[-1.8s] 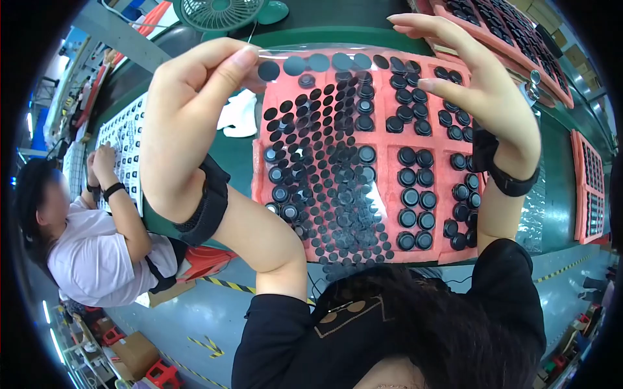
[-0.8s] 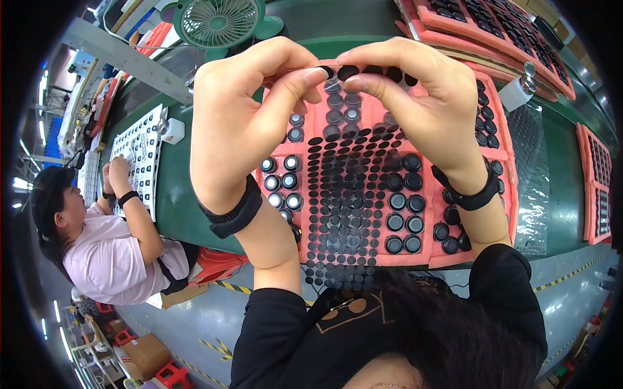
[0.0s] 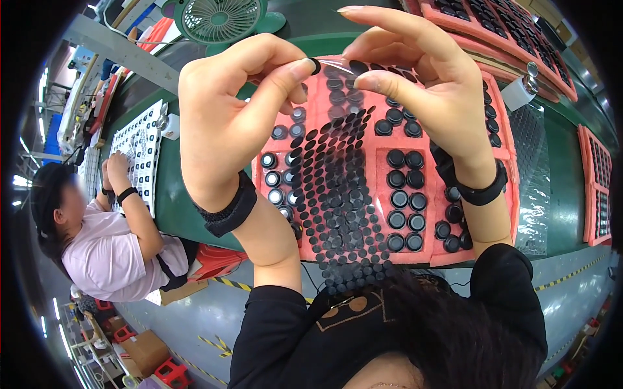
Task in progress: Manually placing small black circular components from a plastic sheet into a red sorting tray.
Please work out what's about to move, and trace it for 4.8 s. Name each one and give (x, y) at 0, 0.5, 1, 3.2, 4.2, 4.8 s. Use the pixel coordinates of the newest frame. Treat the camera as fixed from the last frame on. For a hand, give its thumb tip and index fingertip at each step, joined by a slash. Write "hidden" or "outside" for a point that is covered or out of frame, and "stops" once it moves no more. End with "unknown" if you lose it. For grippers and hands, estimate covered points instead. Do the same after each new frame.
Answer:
clear plastic sheet of black dots: (333, 175) (352, 177) (347, 176) hidden (284, 171) (293, 179)
black round sticker: (313, 66) (329, 65) (359, 70) hidden hidden hidden
left hand: (301, 64)/(301, 66) (315, 62)/(315, 64) (341, 66)/(338, 69) unknown
right hand: (367, 80)/outside (362, 81)/(380, 4) (344, 73)/outside (361, 110)/(350, 60) (356, 102)/(340, 56) (356, 108)/(342, 64)

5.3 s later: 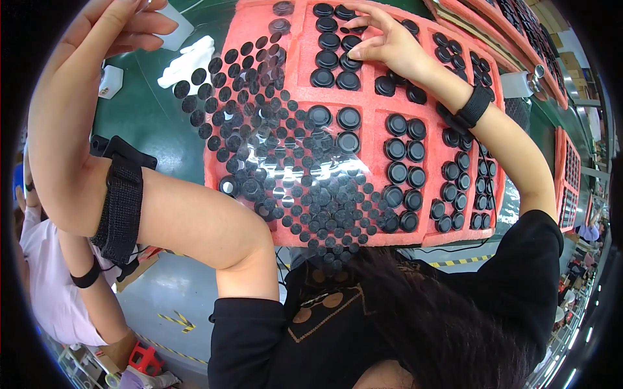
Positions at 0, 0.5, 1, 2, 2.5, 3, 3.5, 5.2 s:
clear plastic sheet of black dots: (275, 142) (278, 142) (289, 132) (280, 135) (276, 137) (257, 138) (257, 135) (263, 139)
left hand: outside outside outside/(165, 1) outside outside/(173, 3) (130, 40)/(142, 56) (133, 35)/(147, 52) (123, 43)/(138, 57)
right hand: (355, 56)/(345, 6) (358, 42)/outside (368, 19)/outside (340, 13)/outside outside outside outside (293, 7)/(291, 9)

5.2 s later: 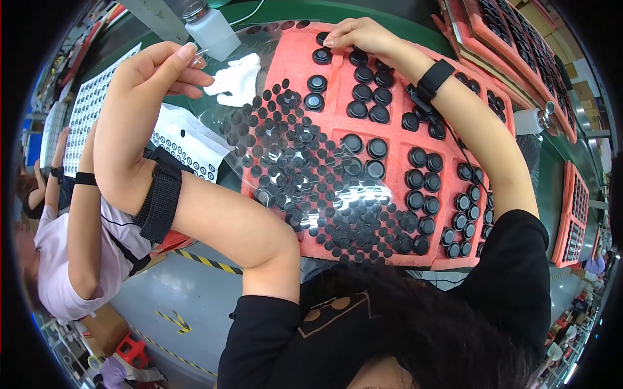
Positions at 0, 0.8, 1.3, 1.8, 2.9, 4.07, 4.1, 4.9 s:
clear plastic sheet of black dots: (302, 158) (305, 158) (307, 159) (337, 156) (404, 168) (372, 164) (371, 164) (389, 188)
black round sticker: hidden hidden hidden hidden (457, 48) hidden hidden (475, 42)
black round sticker: hidden hidden hidden hidden (410, 30) (398, 25) (396, 25) (445, 51)
black round sticker: hidden hidden hidden hidden (365, 17) (373, 15) (371, 15) (403, 34)
right hand: (330, 42)/(328, 43) (325, 51)/(323, 49) (324, 33)/(322, 19) (365, 35)/(341, 23) (449, 66)/(473, 18) (482, 61)/(499, 42) (475, 55)/(490, 24) (450, 55)/(499, 21)

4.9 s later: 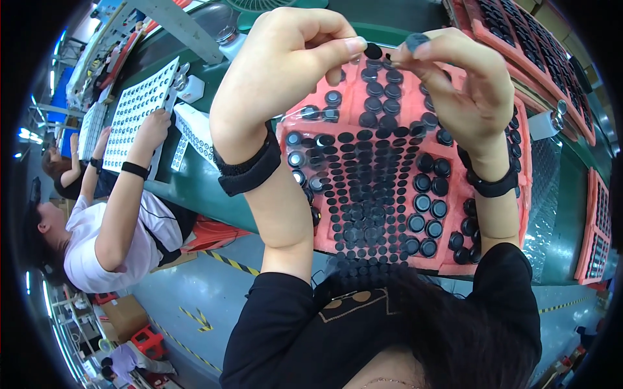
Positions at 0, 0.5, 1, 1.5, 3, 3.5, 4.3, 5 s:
clear plastic sheet of black dots: (365, 175) (367, 170) (376, 170) (363, 186) (291, 197) (287, 196) (298, 199) (304, 211)
black round sticker: (373, 51) (369, 51) (393, 54) (399, 58) hidden hidden hidden hidden
left hand: (358, 45)/(352, 50) (354, 42)/(351, 44) (384, 48)/(379, 53) (396, 63)/(399, 74) (241, 239)/(247, 201) (245, 237)/(248, 201) (323, 206)/(325, 164) (356, 180)/(353, 140)

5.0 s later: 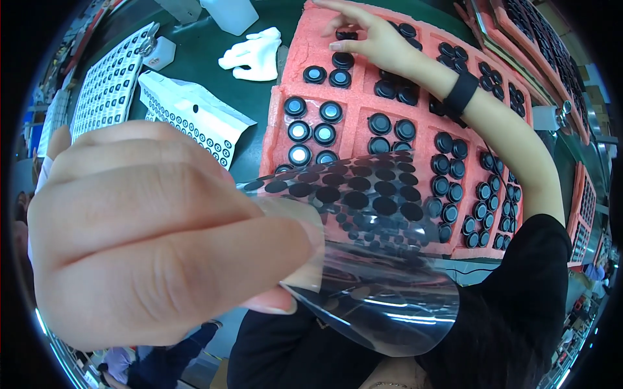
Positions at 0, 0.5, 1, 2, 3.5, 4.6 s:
clear plastic sheet of black dots: (370, 224) (359, 233) (355, 231) (374, 239) (392, 244) (395, 252)
left hand: (458, 185)/(450, 126) (276, 335)/(272, 264) (256, 327)/(256, 258) (264, 293)/(266, 243) (263, 310)/(276, 257) (273, 329)/(268, 267)
right hand: (336, 44)/outside (319, 63)/(310, 33) (317, 64)/(311, 35) (313, 68)/(302, 40) (341, 71)/(340, 69) (334, 64)/(336, 40)

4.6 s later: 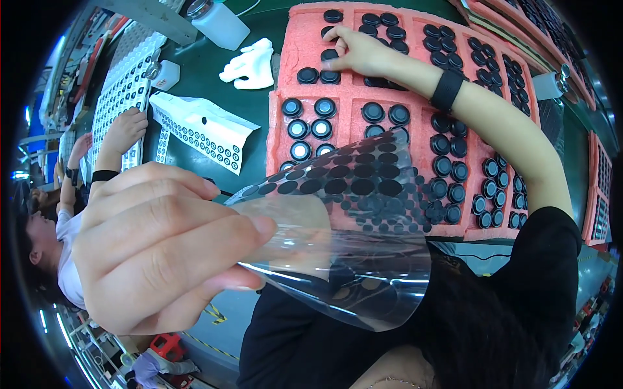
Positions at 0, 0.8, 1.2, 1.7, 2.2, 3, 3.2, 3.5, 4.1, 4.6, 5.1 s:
clear plastic sheet of black dots: (350, 214) (366, 147) (403, 151) (406, 148) (401, 171) (373, 169) (373, 167) (364, 193) (350, 185) (278, 320) (299, 272)
black round sticker: hidden hidden hidden hidden (378, 19) (325, 49) (335, 31) (386, 23) hidden hidden hidden
left hand: (243, 279)/(240, 227) (307, 39)/(302, 41) (352, 26)/(335, 16) (351, 9)/(346, 9) (312, 21)/(314, 22) (271, 43)/(292, 43) (279, 33)/(294, 33) (335, 32)/(326, 35) (296, 26)/(306, 18) (142, 384)/(122, 352) (203, 292)/(199, 270)
right hand: (325, 64)/(325, 41) (397, 4)/outside (390, 23)/outside (407, 3)/outside (408, 29)/(406, 4) (374, 54)/(368, 20) (381, 39)/(370, 7) (416, 26)/outside (492, 34)/(496, 3) (327, 67)/(319, 62) (288, 94)/(284, 91)

